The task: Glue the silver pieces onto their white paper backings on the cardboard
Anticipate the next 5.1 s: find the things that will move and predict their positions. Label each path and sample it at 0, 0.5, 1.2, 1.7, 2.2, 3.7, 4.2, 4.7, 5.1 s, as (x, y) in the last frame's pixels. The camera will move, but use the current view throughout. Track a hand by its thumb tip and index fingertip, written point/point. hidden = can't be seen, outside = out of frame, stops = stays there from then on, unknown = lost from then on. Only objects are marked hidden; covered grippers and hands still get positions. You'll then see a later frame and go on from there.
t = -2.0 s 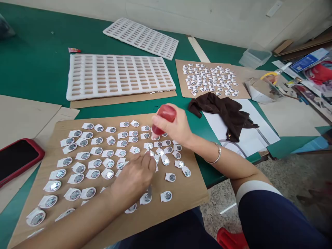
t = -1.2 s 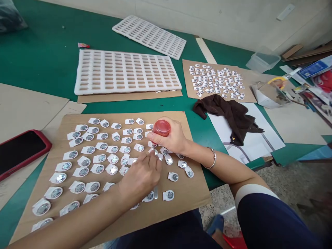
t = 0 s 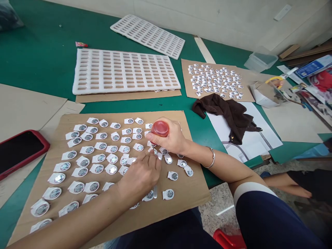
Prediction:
red glue squeeze bottle: (159, 131) (160, 131) (160, 130) (160, 130) (161, 128) (163, 126) (160, 130) (173, 133) (180, 136)
metal tweezers: (155, 175) (156, 175) (155, 175) (155, 175) (155, 175) (141, 166) (138, 151) (137, 139) (136, 138)
left hand: (150, 162)/(157, 157) (151, 162)/(157, 157) (152, 162)/(157, 159) (151, 162)/(156, 159) (152, 161)/(156, 157) (148, 157)/(153, 158) (152, 147)/(151, 151) (151, 144)/(148, 145) (152, 144)/(148, 146)
right hand: (144, 138)/(154, 131) (144, 137)/(154, 130) (145, 134)/(154, 128) (145, 134)/(154, 130) (146, 133)/(154, 128) (148, 131)/(158, 126) (146, 135)/(154, 127) (159, 142)/(165, 125) (167, 140)/(172, 133)

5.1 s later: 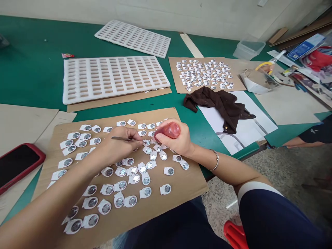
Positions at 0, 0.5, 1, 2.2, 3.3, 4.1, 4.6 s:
red glue squeeze bottle: (169, 131) (167, 132) (166, 132) (166, 133) (165, 135) stops
right hand: (156, 137)/(160, 130) (153, 139)/(158, 132) (153, 139)/(158, 131) (152, 139)/(157, 132) (151, 142)/(157, 135) (150, 141)/(157, 135) (149, 143)/(154, 135)

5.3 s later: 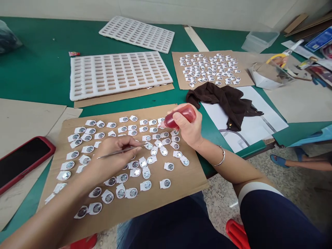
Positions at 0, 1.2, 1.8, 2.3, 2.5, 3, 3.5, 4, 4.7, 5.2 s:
red glue squeeze bottle: (179, 117) (167, 126) (160, 132) (160, 132) (160, 131) (160, 133) (161, 133) (163, 134) stops
metal tweezers: (120, 151) (134, 161) (144, 175) (144, 175) (145, 175) (145, 174) (142, 175) (131, 160) (129, 140) (128, 140)
left hand: (142, 148)/(142, 148) (144, 154)/(148, 157) (144, 164)/(152, 164) (144, 164)/(151, 165) (144, 164)/(152, 164) (143, 165)/(153, 163) (143, 163)/(148, 168) (145, 154)/(147, 155) (146, 147)/(143, 148) (148, 147)/(144, 147)
right hand: (173, 114)/(174, 113) (155, 129)/(161, 124) (145, 142)/(152, 132) (145, 142)/(152, 132) (145, 141)/(152, 131) (146, 142)/(152, 132) (147, 141)/(153, 132) (147, 142)/(155, 133) stops

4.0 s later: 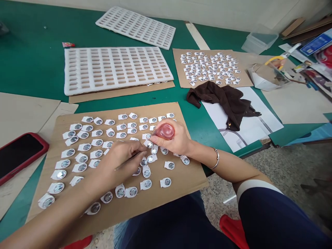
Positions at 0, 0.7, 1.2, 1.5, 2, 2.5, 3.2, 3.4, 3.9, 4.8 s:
metal tweezers: (131, 158) (129, 138) (128, 138) (128, 138) stops
left hand: (145, 153)/(148, 154) (147, 145)/(143, 146) (149, 145)/(144, 146) (149, 145)/(144, 146) (148, 144)/(142, 143) stops
right hand: (149, 141)/(157, 131) (151, 141)/(158, 131) (151, 141)/(158, 131) (151, 141)/(158, 132) (150, 146)/(158, 135) (149, 148)/(156, 136) (152, 145)/(159, 134) (152, 145)/(159, 135) (150, 147)/(157, 137) (148, 149)/(156, 137)

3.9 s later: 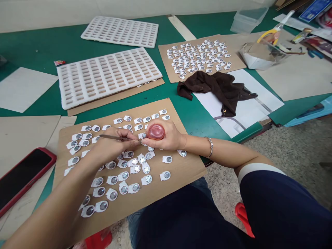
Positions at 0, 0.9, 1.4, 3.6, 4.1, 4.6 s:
red glue squeeze bottle: (155, 133) (154, 134) (153, 135) (180, 97) (182, 93) (184, 90)
right hand: (141, 145)/(148, 134) (139, 147)/(147, 135) (139, 147)/(146, 135) (177, 79)/(178, 91) (184, 75)/(181, 88) (188, 70)/(181, 84)

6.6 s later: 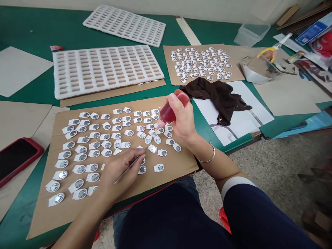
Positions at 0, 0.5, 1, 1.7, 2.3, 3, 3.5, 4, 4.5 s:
red glue squeeze bottle: (172, 108) (171, 109) (170, 110) (162, 128) (160, 131) (157, 134) (157, 133) (158, 132) (159, 131)
metal tweezers: (129, 167) (131, 171) (135, 170) (150, 176) (156, 179) stops
left hand: (143, 157)/(144, 154) (143, 160)/(146, 157) (147, 160)/(150, 157) (149, 167)/(156, 169) (155, 165)/(160, 165) stops
right hand: (169, 92)/(167, 101) (168, 93)/(166, 102) (166, 95)/(166, 104) (145, 135)/(157, 123) (143, 139)/(154, 127) (142, 142)/(152, 131) (142, 142)/(151, 131) (143, 140)/(153, 130) (144, 138)/(153, 128)

